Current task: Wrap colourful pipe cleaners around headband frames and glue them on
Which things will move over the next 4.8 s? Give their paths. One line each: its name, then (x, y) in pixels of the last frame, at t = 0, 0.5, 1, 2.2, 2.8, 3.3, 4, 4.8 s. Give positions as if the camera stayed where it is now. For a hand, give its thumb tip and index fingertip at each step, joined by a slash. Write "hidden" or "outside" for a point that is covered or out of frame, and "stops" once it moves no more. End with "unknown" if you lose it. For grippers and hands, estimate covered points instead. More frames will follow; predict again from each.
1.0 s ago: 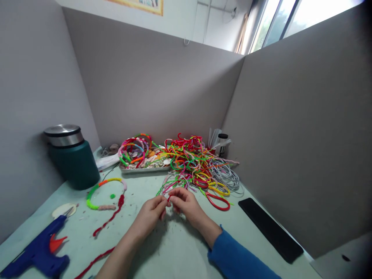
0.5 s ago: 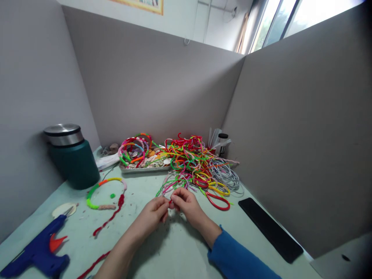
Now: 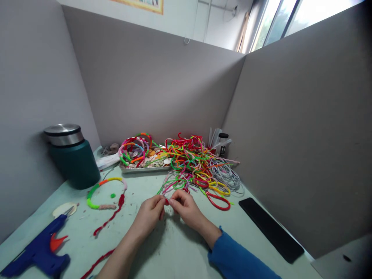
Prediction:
long red pipe cleaner: (110, 252) (124, 240) (114, 245) (170, 198) (133, 225) (170, 198) (172, 198) (173, 201)
left hand: (166, 199)/(166, 210) (170, 203)/(173, 211) (170, 200)/(171, 209) (170, 199)/(172, 207) (168, 205)/(172, 210) (168, 201)/(170, 209) (168, 199)/(171, 207) (170, 204)/(173, 208)
right hand: (170, 201)/(172, 204) (176, 193)/(180, 199) (173, 194)/(175, 200) (176, 190)/(181, 198) (174, 194)/(177, 201) (172, 194)/(175, 201) (177, 190)/(179, 197) (174, 196)/(181, 203)

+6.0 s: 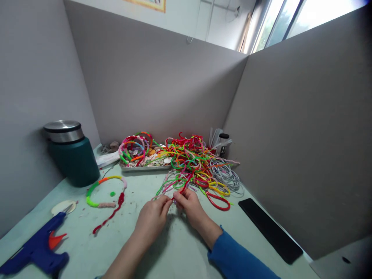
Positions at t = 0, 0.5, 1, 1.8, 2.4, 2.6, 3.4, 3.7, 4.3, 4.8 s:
long red pipe cleaner: (173, 200) (173, 199) (176, 192) (174, 197) (176, 193) (180, 190) (178, 190) (175, 187) (180, 184) (180, 181)
left hand: (170, 201)/(171, 208) (172, 204)/(174, 210) (174, 198)/(171, 214) (168, 199)/(170, 208) (167, 194)/(173, 206) (174, 202)/(174, 212) (169, 198)/(170, 208) (172, 199)/(172, 209) (170, 196)/(174, 207) (169, 207)/(170, 217)
right hand: (174, 193)/(178, 199) (176, 190)/(179, 197) (172, 194)/(174, 199) (177, 189)/(181, 197) (176, 191)/(177, 197) (175, 192)/(178, 199) (182, 185)/(183, 193) (172, 197)/(173, 202) (176, 192)/(180, 198) (175, 193)/(179, 199)

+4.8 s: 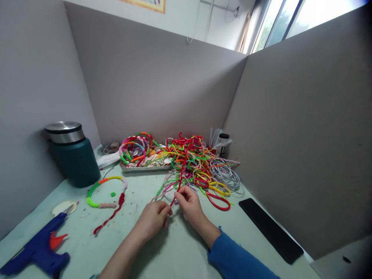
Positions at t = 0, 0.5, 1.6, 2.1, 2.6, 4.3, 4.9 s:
long red pipe cleaner: (180, 181) (179, 180) (184, 179) (194, 181) (194, 187) (182, 205) (186, 213)
thin grey headband frame: hidden hidden hidden (156, 197) (156, 197) (162, 218) (163, 221)
left hand: (170, 207)/(171, 217) (171, 208)/(168, 219) (176, 203)/(173, 210) (176, 220)/(174, 224) (179, 208)/(174, 220) (155, 182)/(163, 189) (151, 186)/(150, 182)
right hand: (176, 193)/(179, 199) (176, 193)/(180, 198) (181, 188)/(182, 193) (190, 179)/(186, 182) (191, 186)/(192, 189) (171, 203)/(166, 207) (173, 192)/(172, 201)

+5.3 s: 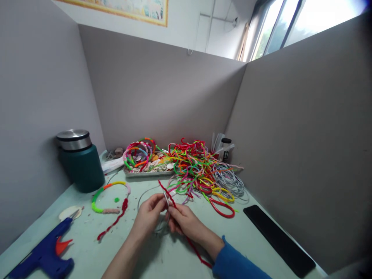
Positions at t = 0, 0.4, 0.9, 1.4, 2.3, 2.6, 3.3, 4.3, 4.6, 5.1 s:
long red pipe cleaner: (180, 224) (183, 211) (189, 198) (179, 196) (175, 173) (174, 172) (177, 169) (178, 172) (179, 169) (173, 157)
thin grey headband frame: (145, 193) (161, 219) (161, 205) (160, 207) (160, 209) (164, 210) (162, 212) (161, 213) (162, 213) (169, 212)
left hand: (168, 198)/(168, 198) (165, 195)/(168, 192) (160, 193)/(161, 189) (159, 193)/(160, 191) (158, 193)/(161, 190) (166, 198)/(166, 198) (163, 196)/(162, 196) (163, 196)/(162, 193) (165, 198)/(166, 200) (169, 201)/(168, 208)
right hand: (169, 206)/(168, 217) (172, 207)/(171, 214) (187, 198)/(183, 203) (177, 206)/(176, 196) (166, 178)/(165, 179) (167, 178)/(165, 185) (172, 174)/(171, 186) (164, 188)/(168, 195) stops

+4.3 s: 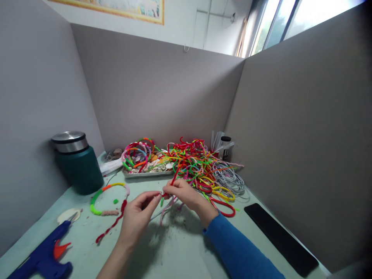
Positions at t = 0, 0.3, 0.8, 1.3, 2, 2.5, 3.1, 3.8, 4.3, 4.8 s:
long red pipe cleaner: (176, 172) (177, 169) (171, 157) (179, 153) (177, 153) (175, 155) (172, 162) (167, 165) (174, 166) (175, 165)
thin grey headband frame: (159, 214) (160, 214) (168, 213) (163, 215) (162, 216) (161, 217) stops
left hand: (161, 197)/(160, 194) (163, 199)/(164, 201) (167, 203)/(166, 209) (163, 198)/(164, 196) (163, 199)/(165, 198) (163, 199)/(163, 206) (162, 199)/(164, 200) (163, 199)/(162, 201) (162, 198)/(161, 199) (160, 197)/(161, 197)

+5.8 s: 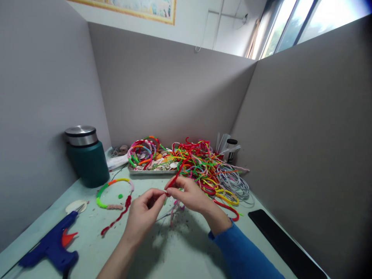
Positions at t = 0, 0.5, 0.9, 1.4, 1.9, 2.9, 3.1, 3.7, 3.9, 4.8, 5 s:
long red pipe cleaner: (184, 162) (205, 161) (201, 155) (187, 154) (179, 163) (200, 164) (196, 166) (201, 170) (214, 192) (224, 209) (223, 206)
thin grey headband frame: (165, 215) (165, 216) (166, 216) (165, 216) (165, 217) (164, 214) (164, 214) hidden hidden (155, 208) (157, 216)
left hand: (166, 195)/(166, 198) (167, 196)/(167, 197) (167, 196)/(168, 198) (168, 197)/(169, 197) (168, 198)/(166, 206) (166, 196)/(167, 195) (166, 196)/(168, 196) (165, 196)/(165, 197) (162, 194)/(163, 195) (158, 190)/(158, 189) (159, 189)/(158, 188)
right hand: (169, 191)/(166, 192) (170, 192)/(165, 194) (169, 190)/(167, 194) (168, 191)/(170, 194) (168, 193)/(169, 196) (168, 186)/(165, 188) (168, 186)/(165, 188) (164, 192)/(161, 193) (162, 196)/(159, 197) (162, 193)/(158, 194) (164, 192)/(160, 192)

